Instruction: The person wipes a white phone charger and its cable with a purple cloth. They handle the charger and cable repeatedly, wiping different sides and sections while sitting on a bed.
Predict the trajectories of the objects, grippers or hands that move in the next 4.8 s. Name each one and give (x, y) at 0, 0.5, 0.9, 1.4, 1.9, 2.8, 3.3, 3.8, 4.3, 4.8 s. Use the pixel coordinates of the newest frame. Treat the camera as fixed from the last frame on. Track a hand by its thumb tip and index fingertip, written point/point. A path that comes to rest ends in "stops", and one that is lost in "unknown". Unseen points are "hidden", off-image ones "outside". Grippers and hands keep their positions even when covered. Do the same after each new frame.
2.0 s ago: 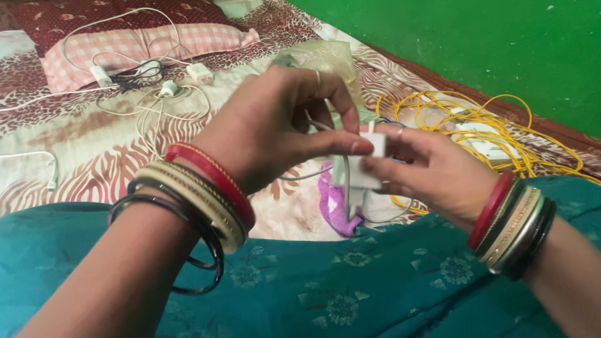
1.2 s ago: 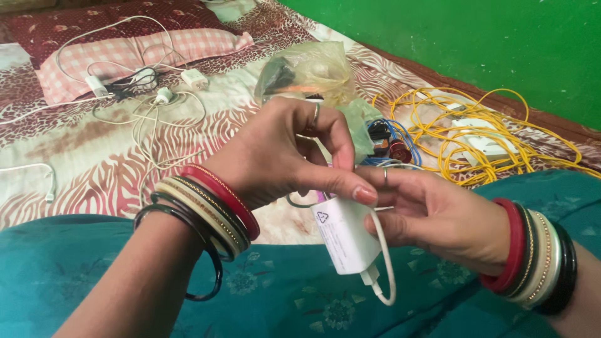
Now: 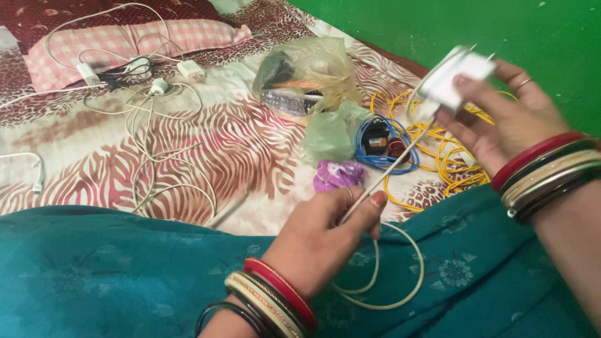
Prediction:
white phone charger with cable: (456, 81) (444, 127) (439, 142) (439, 145) (397, 167) (381, 178) (390, 146) (400, 134) (395, 145) (391, 143)
left hand: (382, 199)/(371, 234) (375, 167)/(359, 166) (391, 165)/(378, 162) (381, 149)/(364, 148) (367, 134)/(342, 120) (354, 135)/(366, 132) (362, 132)/(373, 126) (368, 133)/(379, 118) (355, 149)/(367, 133) (357, 172)/(366, 162)
right hand: (464, 85)/(476, 65) (460, 120)/(461, 117) (455, 131)/(452, 132) (451, 135)/(451, 137) (417, 170)/(410, 151) (420, 177)/(400, 131) (423, 161)/(405, 114) (428, 155)/(403, 116) (419, 167)/(387, 127) (415, 163)/(396, 139)

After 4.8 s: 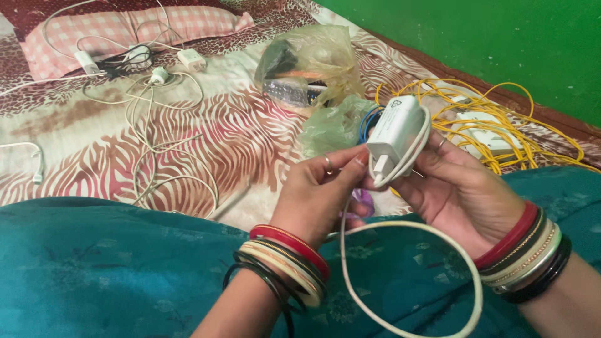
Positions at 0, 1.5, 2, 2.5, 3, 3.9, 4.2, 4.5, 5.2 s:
white phone charger with cable: (396, 133) (441, 101) (463, 104) (485, 93) (516, 81) (477, 119) (457, 123) (458, 122) (438, 138)
left hand: (361, 162)/(370, 153) (305, 119)/(316, 58) (407, 197)/(377, 195) (304, 153)/(287, 147) (194, 75)/(208, 48) (405, 165)/(396, 167) (406, 140)/(395, 135) (391, 141)/(380, 138) (392, 144)/(378, 137)
right hand: (422, 154)/(401, 129) (455, 109)/(468, 90) (479, 102)/(477, 95) (498, 92)/(494, 94) (529, 86)/(531, 80) (490, 115)/(489, 111) (476, 118)/(469, 120) (477, 120)/(469, 123) (448, 140)/(452, 129)

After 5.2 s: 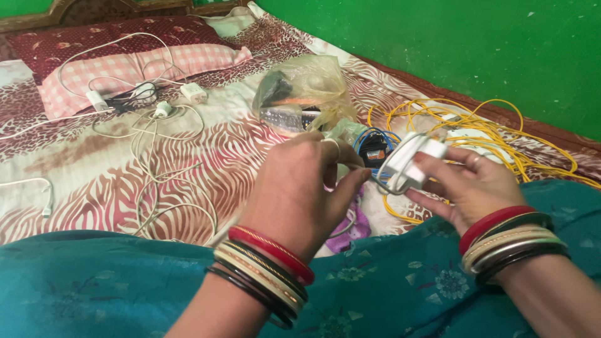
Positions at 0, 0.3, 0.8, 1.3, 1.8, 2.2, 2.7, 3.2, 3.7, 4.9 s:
white phone charger with cable: (413, 161) (370, 189) (353, 206) (349, 186) (360, 162) (387, 161) (396, 148) (414, 159) (406, 170) (359, 208)
left hand: (363, 172)/(350, 165) (357, 163)/(342, 149) (339, 177)/(344, 169) (322, 147)/(333, 138) (329, 148)/(349, 120) (360, 181)/(365, 167) (358, 207)/(364, 189) (355, 205)/(336, 200) (384, 182)/(375, 176) (284, 134)/(306, 125)
right hand: (426, 162)/(431, 150) (385, 188)/(382, 173) (367, 203)/(352, 167) (376, 188)/(356, 143) (391, 170)/(373, 131) (407, 178)/(390, 161) (414, 153)/(408, 143) (428, 156)/(435, 147) (422, 160)/(416, 162) (389, 203)/(353, 169)

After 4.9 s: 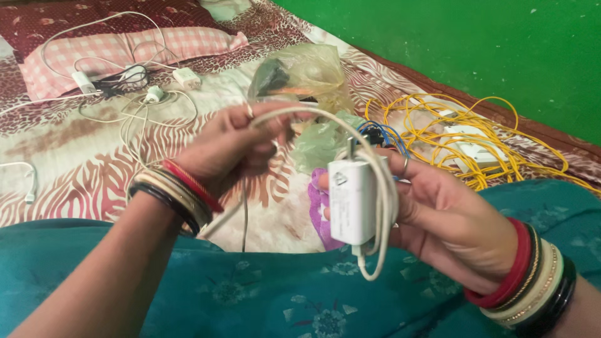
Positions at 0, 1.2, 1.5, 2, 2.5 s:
white phone charger with cable: (360, 201) (416, 159) (397, 172) (376, 192) (413, 172)
left hand: (285, 125)/(307, 116) (376, 211)/(360, 210) (365, 159)/(349, 152) (361, 152)/(362, 138) (373, 149)/(385, 135)
right hand: (391, 196)/(354, 162) (432, 154)/(429, 148) (415, 169)/(410, 160) (409, 188)/(373, 166) (436, 190)/(391, 160)

